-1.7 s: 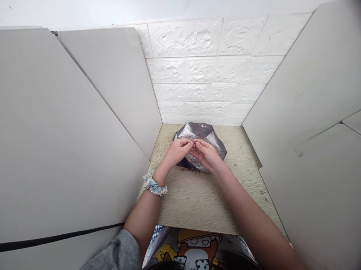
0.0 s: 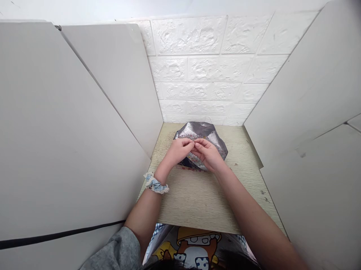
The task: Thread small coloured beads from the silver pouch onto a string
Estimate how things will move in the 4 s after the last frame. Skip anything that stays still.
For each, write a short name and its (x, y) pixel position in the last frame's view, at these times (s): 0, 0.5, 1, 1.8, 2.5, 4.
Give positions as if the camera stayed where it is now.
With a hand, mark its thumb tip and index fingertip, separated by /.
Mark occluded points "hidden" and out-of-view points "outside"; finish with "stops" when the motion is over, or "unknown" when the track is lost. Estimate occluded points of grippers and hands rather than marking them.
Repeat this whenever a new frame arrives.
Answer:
left hand: (193, 144)/(193, 151) (193, 144)/(193, 151) (194, 145)/(194, 152) (194, 144)/(194, 152) (197, 142)/(193, 152) (201, 144)/(200, 148)

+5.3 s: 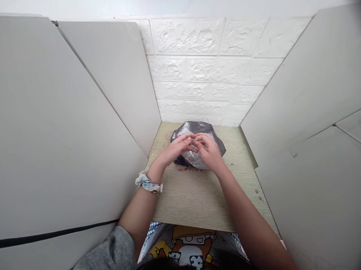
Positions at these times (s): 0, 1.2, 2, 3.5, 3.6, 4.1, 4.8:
left hand: (192, 138)/(197, 138) (189, 135)/(184, 145) (193, 141)/(191, 148) (194, 142)/(193, 148) (195, 142)/(193, 149) (194, 143)/(191, 150) (194, 144)/(190, 151)
right hand: (197, 142)/(194, 144) (200, 154)/(197, 158) (197, 153)/(197, 156) (196, 145)/(196, 143) (195, 145)/(196, 143) (194, 145)/(195, 144) (192, 147)/(192, 147)

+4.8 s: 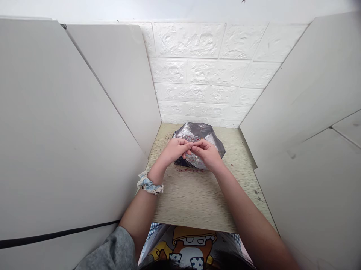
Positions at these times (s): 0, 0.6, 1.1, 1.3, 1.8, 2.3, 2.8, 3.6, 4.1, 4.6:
right hand: (193, 148)/(193, 148) (193, 147)/(193, 149) (195, 148)/(196, 149) (197, 147)/(194, 149) (200, 153)/(199, 157) (199, 153)/(197, 156) (198, 153)/(191, 151) (194, 153)/(191, 153) (196, 147)/(194, 151) (196, 145)/(195, 144)

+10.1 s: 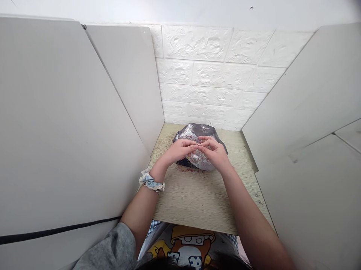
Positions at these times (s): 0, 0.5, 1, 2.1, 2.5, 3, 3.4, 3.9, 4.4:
left hand: (199, 146)/(200, 152) (194, 143)/(194, 148) (193, 142)/(193, 147) (197, 145)/(197, 151) (198, 146)/(197, 152) (197, 146)/(198, 151) (195, 144)/(195, 149) (194, 143)/(194, 148) (191, 145)/(191, 151)
right hand: (199, 147)/(200, 148) (202, 153)/(200, 156) (198, 154)/(196, 155) (200, 143)/(198, 143) (200, 144)/(200, 143) (201, 143)/(202, 143) (204, 153)/(199, 153) (197, 154)/(194, 156) (196, 147)/(194, 148)

